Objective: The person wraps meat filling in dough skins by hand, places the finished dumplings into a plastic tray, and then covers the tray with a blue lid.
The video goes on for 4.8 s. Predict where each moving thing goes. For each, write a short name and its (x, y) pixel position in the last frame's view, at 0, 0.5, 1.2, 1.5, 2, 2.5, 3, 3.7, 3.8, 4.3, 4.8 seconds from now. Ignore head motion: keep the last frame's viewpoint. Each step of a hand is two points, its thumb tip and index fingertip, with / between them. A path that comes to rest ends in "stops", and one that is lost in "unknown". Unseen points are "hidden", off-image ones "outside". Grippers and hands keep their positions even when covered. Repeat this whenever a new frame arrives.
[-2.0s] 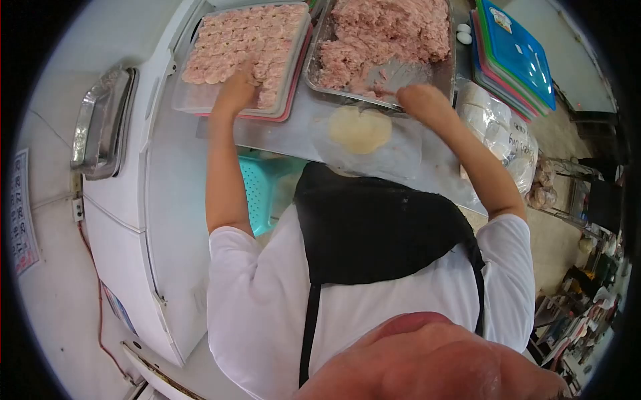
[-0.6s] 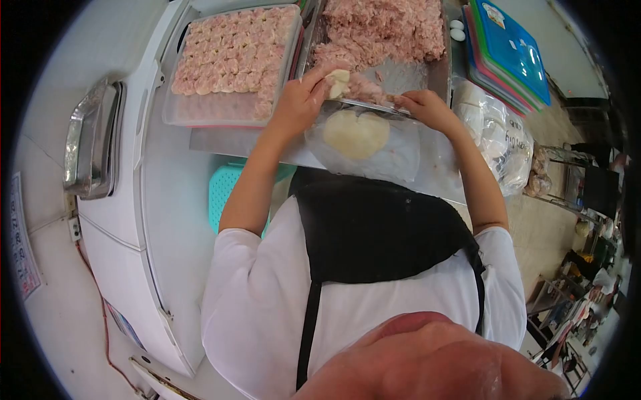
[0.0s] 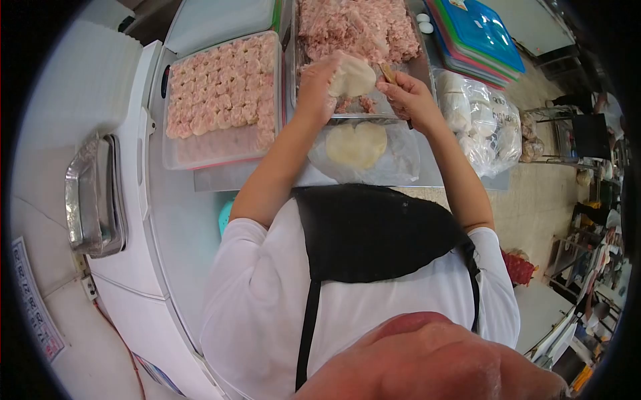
wooden-handled filling spreader: (384, 69) (377, 74) (392, 79) (412, 65) (388, 83) (419, 69) (308, 112) (339, 110) (351, 105) (370, 90) (374, 96)
round dough skin dumpling: (352, 77) (343, 58) (350, 72) (359, 66) (374, 82) (349, 69) (284, 103) (235, 132) (241, 131) (250, 128) hidden
left hand: (332, 56)/(347, 55) (293, 47)/(335, 38) (316, 51)/(349, 47) (343, 45)/(345, 39) (384, 96)/(388, 74) (363, 87)/(344, 52) (306, 120)/(294, 88) (239, 146)/(228, 119) (245, 145)/(234, 117) (254, 137)/(235, 104) (237, 126)/(229, 102)
right hand: (381, 86)/(378, 85) (393, 90)/(387, 74) (425, 90)/(420, 81) (434, 74)/(425, 72) (425, 90)/(413, 84) (435, 75)/(431, 71) (371, 116)/(366, 100) (370, 140)/(371, 127) (384, 141)/(384, 131) (399, 110)/(397, 102) (409, 73)/(407, 72)

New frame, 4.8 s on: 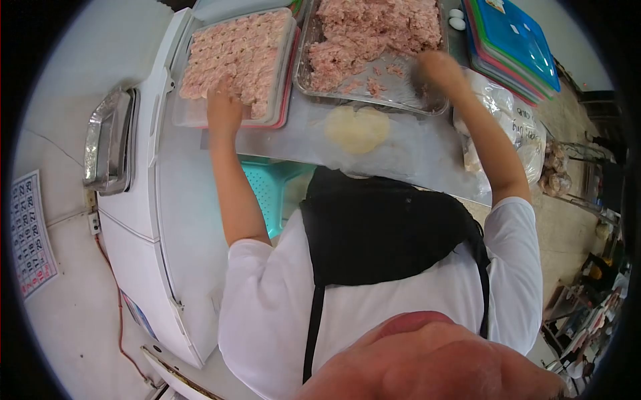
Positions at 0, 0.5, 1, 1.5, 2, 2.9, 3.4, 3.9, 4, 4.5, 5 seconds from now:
wooden-handled filling spreader: (373, 79) (381, 86) (389, 87) (362, 88) (381, 53) (390, 49) (377, 37) (373, 53) (364, 62) (281, 71) (318, 72)
round dough skin dumpling: hidden (357, 127) (348, 120) (282, 65) (328, 25) (344, 38) (331, 44) (347, 52) (344, 57) (261, 69) (218, 105)
left hand: (233, 93)/(229, 71) (350, 131)/(349, 121) (329, 116)/(327, 110) (260, 60)/(269, 51) (280, 11)/(330, 3) (363, 53)/(349, 12) (355, 51)/(341, 44) (366, 69)/(364, 35) (362, 74)/(361, 46) (282, 85)/(277, 57) (221, 114)/(212, 89)
right hand: (423, 64)/(422, 63) (405, 87)/(403, 84) (419, 86)/(425, 86) (379, 88)/(386, 92) (395, 68)/(398, 57) (417, 62)/(408, 68) (408, 52)/(402, 41) (416, 73)/(406, 63) (413, 77)/(404, 66) (335, 83)/(333, 69) (336, 98)/(337, 88)

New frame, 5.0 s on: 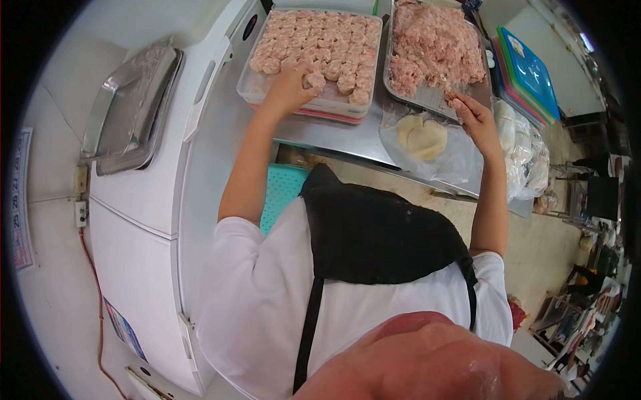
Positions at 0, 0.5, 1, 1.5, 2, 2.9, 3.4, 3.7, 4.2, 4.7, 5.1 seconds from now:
wooden-handled filling spreader: (440, 80) (458, 89) (461, 69) (459, 87) (455, 107) (458, 77) (469, 76) (466, 72) (472, 77) (467, 82) (472, 82)
round dough skin dumpling: (314, 81) (347, 92) hidden hidden hidden hidden hidden hidden hidden hidden hidden
round dough skin dumpling: hidden hidden hidden (436, 134) (435, 130) (422, 73) (444, 58) (440, 57) (466, 72) (438, 64) (463, 73)
left hand: (317, 91)/(310, 64) (343, 95)/(345, 65) (341, 93)/(335, 69) (438, 146)/(439, 137) (426, 118)/(424, 119) (412, 60)/(418, 58) (420, 31)/(446, 41) (424, 28)/(442, 36) (477, 88)/(473, 70) (446, 76)/(439, 65) (471, 87)/(467, 68)
right hand: (455, 103)/(449, 97) (467, 100)/(461, 95) (472, 77)/(474, 77) (469, 89)/(470, 90) (469, 109)/(470, 111) (469, 84)/(460, 91) (486, 94)/(483, 89) (492, 91)/(488, 87) (496, 98)/(485, 94) (482, 90)/(479, 88) (496, 97)/(488, 89)

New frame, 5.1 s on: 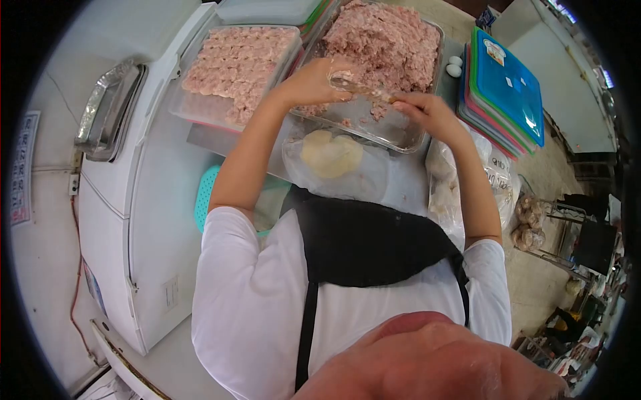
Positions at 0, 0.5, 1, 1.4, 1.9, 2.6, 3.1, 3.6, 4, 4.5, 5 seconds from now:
wooden-handled filling spreader: (364, 90) (330, 88) (313, 91) (319, 109) (356, 100) hidden hidden (386, 126) (337, 116) (343, 86) (358, 88)
round dough skin dumpling: (343, 80) (304, 82) (206, 100) (230, 108) hidden hidden hidden hidden hidden hidden hidden
round dough skin dumpling: hidden hidden hidden hidden hidden (335, 149) (338, 149) (331, 147) (320, 138) (308, 114) (331, 73)
left hand: (352, 97)/(356, 73) (321, 99)/(317, 76) (206, 110)/(204, 90) (232, 108)/(228, 80) (214, 95)/(216, 73) (345, 161)/(349, 152) (330, 139)/(333, 140) (324, 137)/(329, 143) (308, 122)/(322, 122) (291, 93)/(316, 96) (292, 50)/(335, 53)
right hand: (398, 107)/(394, 97) (371, 110)/(373, 100) (318, 108)/(326, 103) (324, 135)/(333, 129) (381, 113)/(389, 117) (413, 91)/(415, 89) (389, 125)/(395, 125) (406, 130)/(414, 134) (354, 118)/(360, 125) (355, 96)/(353, 109) (380, 112)/(381, 100)

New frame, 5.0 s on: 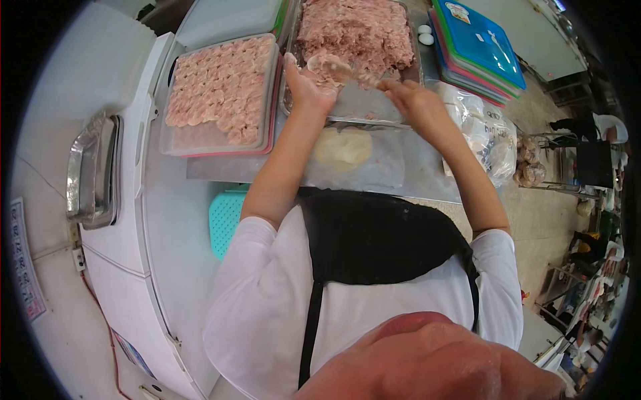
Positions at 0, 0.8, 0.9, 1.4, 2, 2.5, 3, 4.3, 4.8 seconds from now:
wooden-handled filling spreader: (362, 78) (371, 75) (365, 81) (391, 82) (288, 110) (272, 112) (352, 100) hidden (392, 107)
round dough skin dumpling: (327, 70) (349, 72) (346, 78) (332, 75) (261, 108) (189, 131) (219, 131) hidden hidden
round dough skin dumpling: hidden hidden hidden hidden hidden hidden hidden (350, 141) (319, 119)
left hand: (284, 55)/(324, 50) (375, 89)/(378, 61) (368, 94)/(366, 71) (345, 86)/(333, 68) (278, 128)/(271, 102) (195, 147)/(187, 123) (215, 140)/(213, 106) (342, 147)/(343, 140) (294, 111)/(309, 99)
right hand: (390, 97)/(387, 85) (415, 95)/(404, 86) (406, 96)/(397, 87) (416, 88)/(415, 82) (335, 114)/(330, 101) (303, 135)/(301, 119) (369, 124)/(370, 118) (402, 98)/(402, 97) (413, 107)/(420, 109)

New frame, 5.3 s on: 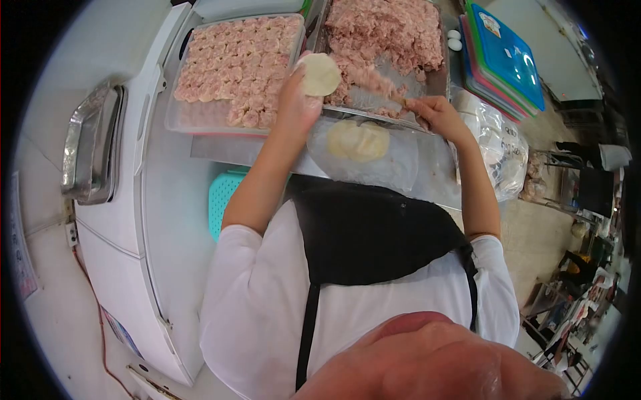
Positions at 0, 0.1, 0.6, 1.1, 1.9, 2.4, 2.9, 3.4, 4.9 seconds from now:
wooden-handled filling spreader: (389, 92) (392, 72) (390, 78) (428, 82) (426, 90) (332, 88) (233, 117) (346, 97) (364, 99)
round dough skin dumpling: (319, 75) (344, 67) (353, 59) (386, 66) (362, 75) (292, 85) (205, 111) (220, 111) hidden
left hand: (304, 64)/(313, 53) (323, 52)/(336, 45) (319, 32)/(356, 37) (401, 71)/(397, 39) (381, 96)/(355, 64) (310, 106)/(294, 68) (217, 126)/(214, 100) (224, 114)/(209, 87) (369, 154)/(372, 142)
right hand: (408, 103)/(405, 114) (409, 87)/(398, 93) (420, 104)/(419, 97) (449, 104)/(440, 94) (452, 103)/(450, 99) (386, 114)/(384, 97) (272, 132)/(273, 114) (369, 132)/(373, 122) (374, 100)/(383, 103)

